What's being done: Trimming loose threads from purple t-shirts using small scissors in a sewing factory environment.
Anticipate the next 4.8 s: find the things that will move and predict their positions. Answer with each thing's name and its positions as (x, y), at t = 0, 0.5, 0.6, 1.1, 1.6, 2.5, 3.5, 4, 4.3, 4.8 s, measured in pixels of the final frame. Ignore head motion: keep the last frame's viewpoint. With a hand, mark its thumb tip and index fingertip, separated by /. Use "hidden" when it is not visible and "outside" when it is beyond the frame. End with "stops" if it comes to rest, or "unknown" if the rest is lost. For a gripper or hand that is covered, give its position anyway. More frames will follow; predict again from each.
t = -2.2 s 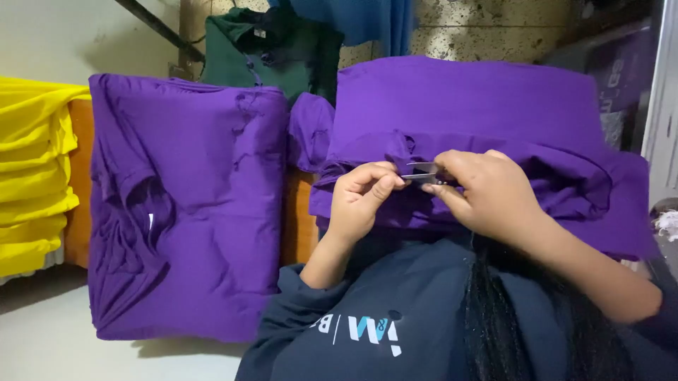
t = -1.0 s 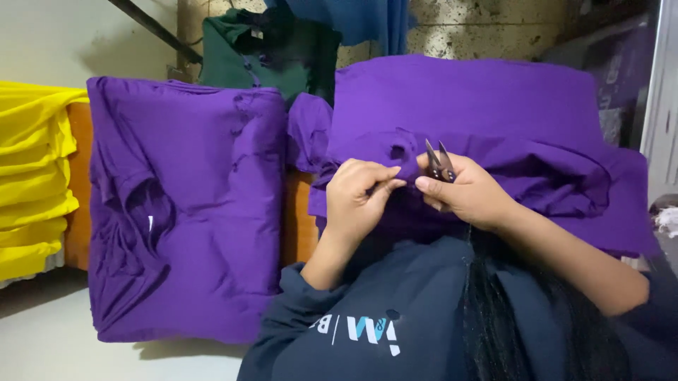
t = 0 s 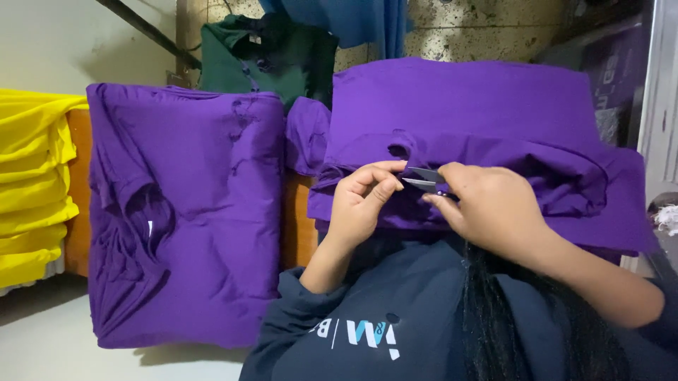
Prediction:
small thread snips: (428, 180) (426, 182) (429, 181) (498, 147) (619, 189) outside outside outside outside outside
purple t-shirt: (477, 150) (474, 151) (474, 151) (461, 165) (481, 169) (491, 157) (559, 160) (551, 159) (549, 159) (527, 157)
left hand: (395, 179)/(400, 190) (401, 187)/(405, 194) (399, 187)/(403, 196) (376, 177)/(360, 171) (342, 174)/(353, 164) (613, 186)/(617, 171) outside (671, 198)/outside (671, 193)/outside (640, 189)/(658, 186)
right hand: (438, 199)/(444, 176) (430, 197)/(446, 191) (430, 198)/(450, 189) (482, 166)/(503, 147) (592, 196)/(597, 192) (675, 219)/(677, 206) outside outside outside outside

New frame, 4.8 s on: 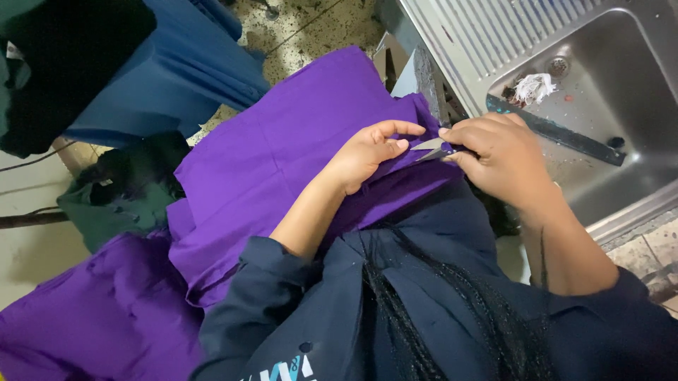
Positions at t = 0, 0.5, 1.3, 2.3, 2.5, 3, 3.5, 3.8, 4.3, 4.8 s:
small thread snips: (439, 148) (438, 147) (444, 150) (426, 156) (428, 155) (429, 157) (418, 162) (420, 161) (428, 156) (413, 162)
purple t-shirt: (307, 173) (304, 171) (302, 172) (302, 173) (299, 175) stops
left hand: (402, 142)/(416, 129) (401, 152)/(409, 131) (404, 151)/(414, 140) (397, 149)/(410, 134) (394, 152)/(404, 135) (393, 156)/(398, 141) stops
right hand: (449, 156)/(448, 137) (452, 151)/(450, 134) (450, 156)/(446, 138) (434, 156)/(436, 148) (441, 149)/(440, 149) (442, 155)/(444, 147) (429, 159)/(433, 155) (433, 159)/(431, 152) (440, 157)/(439, 147) (423, 155)/(426, 156)

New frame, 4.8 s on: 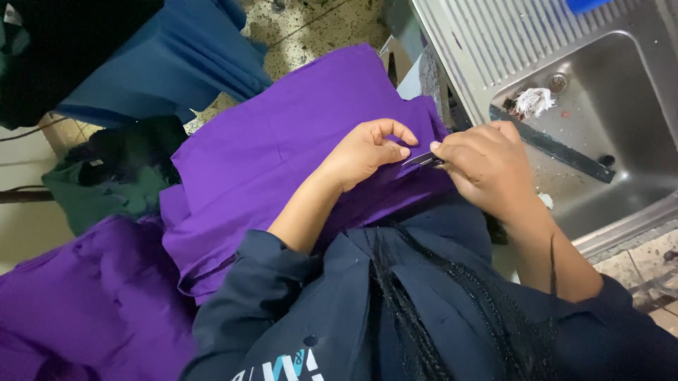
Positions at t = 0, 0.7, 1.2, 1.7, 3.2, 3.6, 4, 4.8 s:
small thread snips: (427, 160) (409, 167) (391, 175) (369, 183) (344, 195) (331, 199) (318, 205) (306, 214)
purple t-shirt: (303, 167) (300, 167) (288, 173) (283, 178) (266, 189) (264, 178) (258, 183) (253, 183)
left hand: (405, 154)/(411, 141) (403, 151)/(410, 139) (380, 162)/(386, 148) (373, 157)/(377, 143) (341, 180)/(347, 164) (321, 195)/(328, 179) (314, 196)/(323, 180) (307, 195)/(317, 178)
right hand: (437, 153)/(441, 154) (416, 160)/(420, 163) (404, 166)/(402, 168) (375, 175)/(376, 176) (351, 186)/(353, 187) (338, 189)/(340, 189) (323, 197)/(327, 196) (309, 203)/(314, 203)

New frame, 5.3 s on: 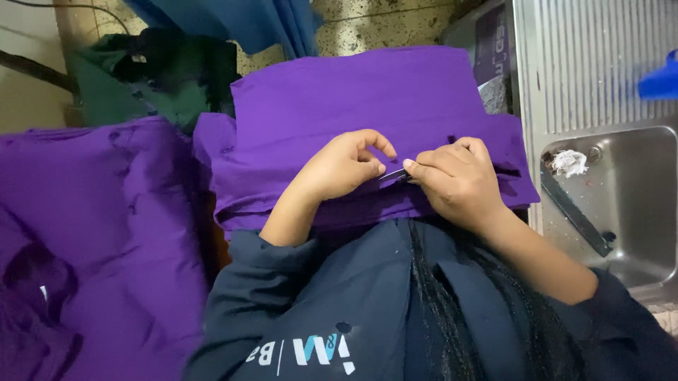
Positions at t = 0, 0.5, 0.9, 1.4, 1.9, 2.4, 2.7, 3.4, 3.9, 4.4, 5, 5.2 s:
small thread snips: (397, 175) (387, 177) (385, 179) (363, 183) (357, 184) (342, 186) (343, 188) (332, 185) (326, 189) (308, 191) (303, 194) (295, 195)
purple t-shirt: (360, 127) (358, 126) (356, 125) (358, 123) (357, 143) (360, 147) (358, 149) (348, 150) (345, 151) (337, 151) (325, 154) (324, 152)
left hand: (379, 169)/(393, 159) (378, 167)/(392, 154) (377, 166)/(390, 154) (365, 162)/(380, 149) (343, 179)/(356, 167) (340, 174)/(354, 161) (339, 176)/(352, 162) (320, 181)/(332, 169) (318, 180)/(330, 168) (305, 182)/(315, 167) (293, 187)/(306, 173) (293, 188)/(305, 172)
right hand: (407, 169)/(409, 167) (395, 170)/(394, 172) (395, 168)/(396, 174) (375, 172)/(374, 174) (371, 172)/(371, 179) (353, 180)/(348, 178) (351, 178)/(350, 180) (343, 177)/(344, 176) (336, 178)/(336, 183) (323, 181)/(320, 183) (312, 184)/(315, 185) (302, 187)/(307, 185)

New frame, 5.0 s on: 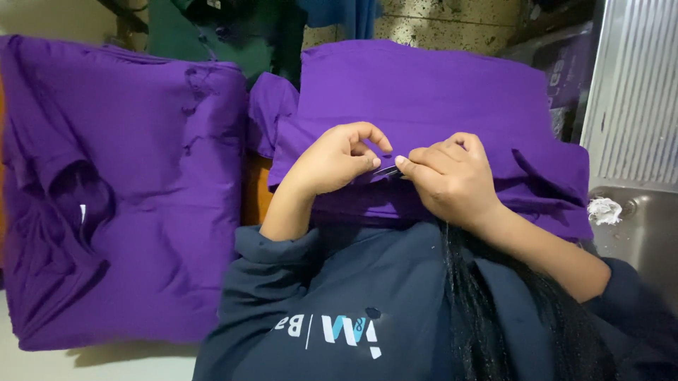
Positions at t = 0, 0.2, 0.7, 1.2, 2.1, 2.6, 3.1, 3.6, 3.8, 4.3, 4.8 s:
small thread snips: (389, 170) (383, 169) (370, 170) (370, 170) (349, 167) (354, 172) (349, 173) (335, 170) (339, 165) (334, 168) (334, 169)
purple t-shirt: (415, 138) (413, 136) (409, 133) (405, 133) (391, 129) (392, 130) (390, 128) (386, 124) stops
left hand: (372, 163)/(389, 152) (371, 163)/(387, 150) (368, 157)/(383, 141) (365, 156)/(378, 141) (329, 168)/(343, 155) (335, 166)/(352, 154) (339, 164)/(355, 149) (335, 154)/(345, 137) (326, 168)/(333, 151) (326, 164)/(335, 146) (330, 157)/(338, 140)
right hand: (402, 163)/(403, 165) (393, 163)/(396, 162) (381, 163)/(380, 161) (388, 160)/(381, 162) (363, 160)/(362, 158) (367, 163)/(369, 163) (362, 165)/(362, 165) (350, 161)/(346, 162) (351, 157)/(351, 157) stops

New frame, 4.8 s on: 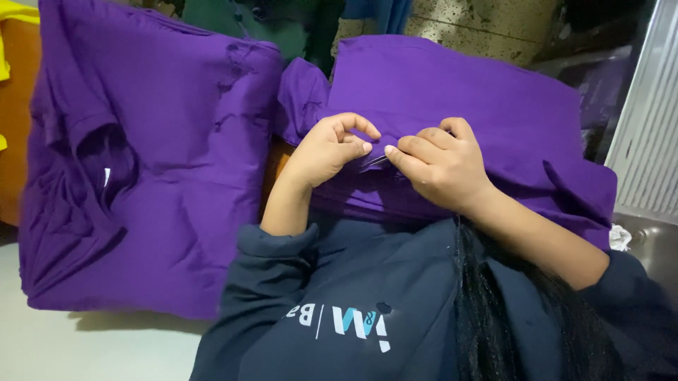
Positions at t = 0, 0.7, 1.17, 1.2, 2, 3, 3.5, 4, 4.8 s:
small thread snips: (376, 161) (369, 155) (376, 150) (376, 150) (383, 152) (375, 163) (378, 158) (667, 172) (675, 216)
purple t-shirt: (426, 122) (419, 115) (416, 114) (417, 114) (417, 114) (411, 118) (414, 120) (472, 169) (508, 179)
left hand: (365, 149)/(376, 133) (359, 145)/(365, 126) (349, 154)/(364, 134) (350, 153)/(364, 133) (349, 158)/(366, 139) (358, 160)/(374, 141) (354, 151)/(368, 133) (396, 180)/(394, 176) (363, 169)/(354, 134)
right hand: (401, 152)/(392, 154) (388, 145)/(382, 148) (391, 140)/(390, 139) (392, 140)/(391, 139) (397, 144)/(393, 140) (386, 151)/(388, 156) (395, 147)/(393, 148) (640, 175)/(676, 166) (627, 221)/(645, 224)

